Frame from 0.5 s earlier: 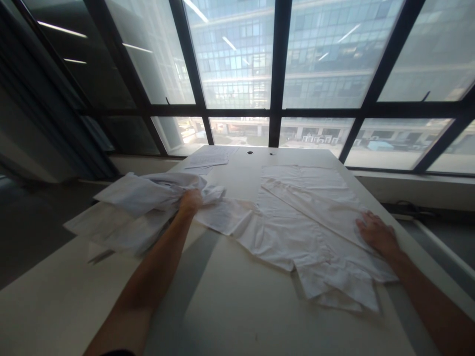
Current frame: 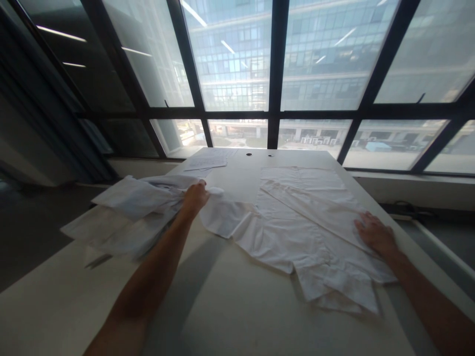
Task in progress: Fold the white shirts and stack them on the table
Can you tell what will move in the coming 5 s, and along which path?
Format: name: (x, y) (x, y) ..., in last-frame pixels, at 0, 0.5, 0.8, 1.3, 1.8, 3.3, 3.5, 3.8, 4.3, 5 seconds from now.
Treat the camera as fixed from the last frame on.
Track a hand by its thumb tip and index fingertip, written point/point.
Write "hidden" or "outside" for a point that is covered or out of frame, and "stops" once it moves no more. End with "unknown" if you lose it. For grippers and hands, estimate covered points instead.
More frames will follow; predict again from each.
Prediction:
white shirt: (303, 231) (307, 230) (302, 229) (312, 222) (304, 230) (316, 230) (315, 228) (315, 228) (308, 228) (304, 230)
left hand: (205, 192)/(205, 186) (260, 221)/(270, 212) (256, 219)/(269, 211) (276, 241)/(289, 238) (237, 222)/(258, 203) (260, 206)/(262, 201) (261, 205)/(263, 201) (259, 204)/(261, 200) stops
right hand: (357, 221)/(358, 215) (358, 221)/(357, 215) (335, 213)/(330, 211) (279, 212)/(281, 213) (314, 159)/(318, 150) unknown

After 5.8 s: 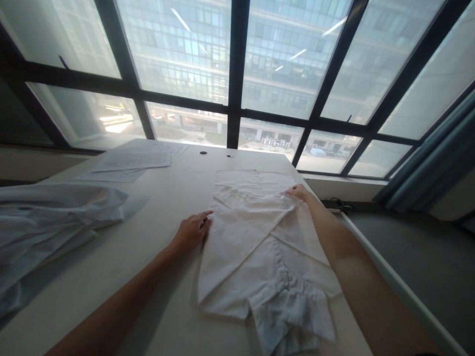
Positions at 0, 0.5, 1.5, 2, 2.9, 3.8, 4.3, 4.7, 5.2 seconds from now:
white shirt: (261, 243) (261, 241) (272, 236) (272, 241) (270, 245) (260, 235) (260, 234) (263, 239) (261, 238)
left hand: (209, 220)/(213, 213) (211, 220)/(213, 212) (210, 221)/(214, 212) (211, 221)/(215, 213) (220, 232)/(228, 219) (231, 240)/(233, 223) unknown
right hand: (287, 192)/(290, 192) (274, 188)/(276, 182) (222, 298)/(224, 302) (203, 355)/(201, 321) outside/(196, 298) (297, 228)/(300, 217) stops

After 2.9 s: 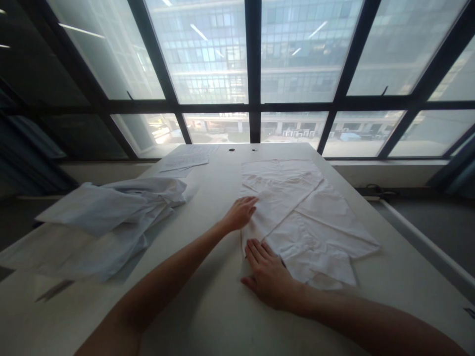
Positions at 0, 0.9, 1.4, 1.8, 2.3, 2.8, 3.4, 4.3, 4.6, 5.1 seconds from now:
white shirt: (297, 216) (288, 212) (288, 213) (290, 214) (289, 215) (287, 216) (288, 212) (290, 213) (294, 213) (295, 210)
left hand: (254, 207)/(259, 198) (263, 214)/(263, 202) unknown
right hand: (241, 282)/(242, 249) (323, 206)/(326, 197) (323, 207)/(325, 197) (322, 207)/(324, 198) (323, 207)/(323, 199) (323, 206)/(324, 198) (322, 207)/(321, 197) (341, 218)/(334, 205) (357, 265)/(333, 244) (335, 246)/(334, 253)

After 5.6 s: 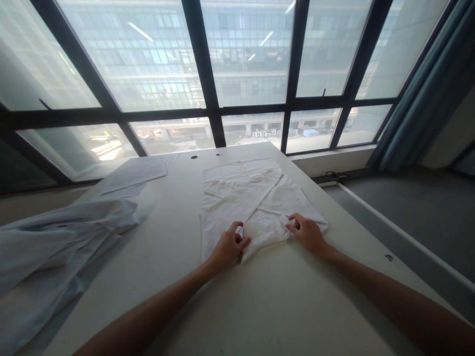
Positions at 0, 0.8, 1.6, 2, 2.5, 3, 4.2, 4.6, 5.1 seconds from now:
left hand: (249, 238)/(246, 227) (273, 255)/(271, 230) (261, 268)/(256, 239) (263, 268)/(257, 245) (265, 269)/(261, 253) (271, 285)/(280, 261) (217, 220)/(212, 221) (230, 233)/(223, 236) (216, 225)/(222, 214)
right hand: (288, 225)/(289, 223) (275, 242)/(272, 223) (283, 244)/(273, 237) (279, 246)/(273, 239) (283, 243)/(279, 241) (288, 235)/(288, 231) (288, 230)/(293, 233) (297, 217)/(300, 218) (311, 212)/(306, 204)

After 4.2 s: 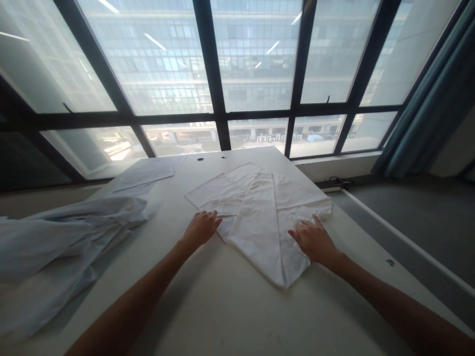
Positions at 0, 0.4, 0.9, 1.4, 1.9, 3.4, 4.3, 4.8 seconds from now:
white shirt: (260, 213) (256, 214) (254, 213) (248, 214) (242, 208) (241, 211) (244, 206) (247, 206)
left hand: (221, 219)/(216, 220) (233, 232)/(226, 235) (220, 224)/(226, 214) (225, 232)/(231, 221) (233, 239)/(232, 225) (232, 238)/(233, 223) (241, 243)/(243, 223) (212, 254)/(219, 234)
right hand: (289, 231)/(294, 234) (298, 219)/(302, 220) (312, 214)/(308, 206) (297, 224)/(296, 212) (295, 209)/(288, 199) (279, 218)/(280, 206) (274, 217)/(271, 206) (285, 220)/(279, 210)

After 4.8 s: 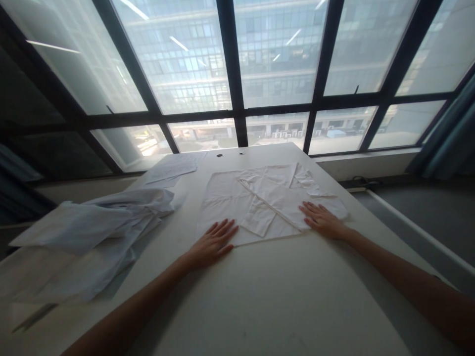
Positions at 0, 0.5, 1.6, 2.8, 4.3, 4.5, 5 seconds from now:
left hand: (233, 247)/(239, 228) (203, 255)/(214, 243) (198, 254)/(203, 258) (204, 212)/(202, 218) (265, 213)/(269, 202) (265, 213)/(267, 202) (216, 219)/(214, 208)
right hand: (305, 219)/(299, 208) (316, 227)/(309, 217) (330, 220)/(326, 222) (318, 192)/(319, 191) (299, 202)/(300, 191) (310, 201)/(310, 191) (310, 202)/(310, 192)

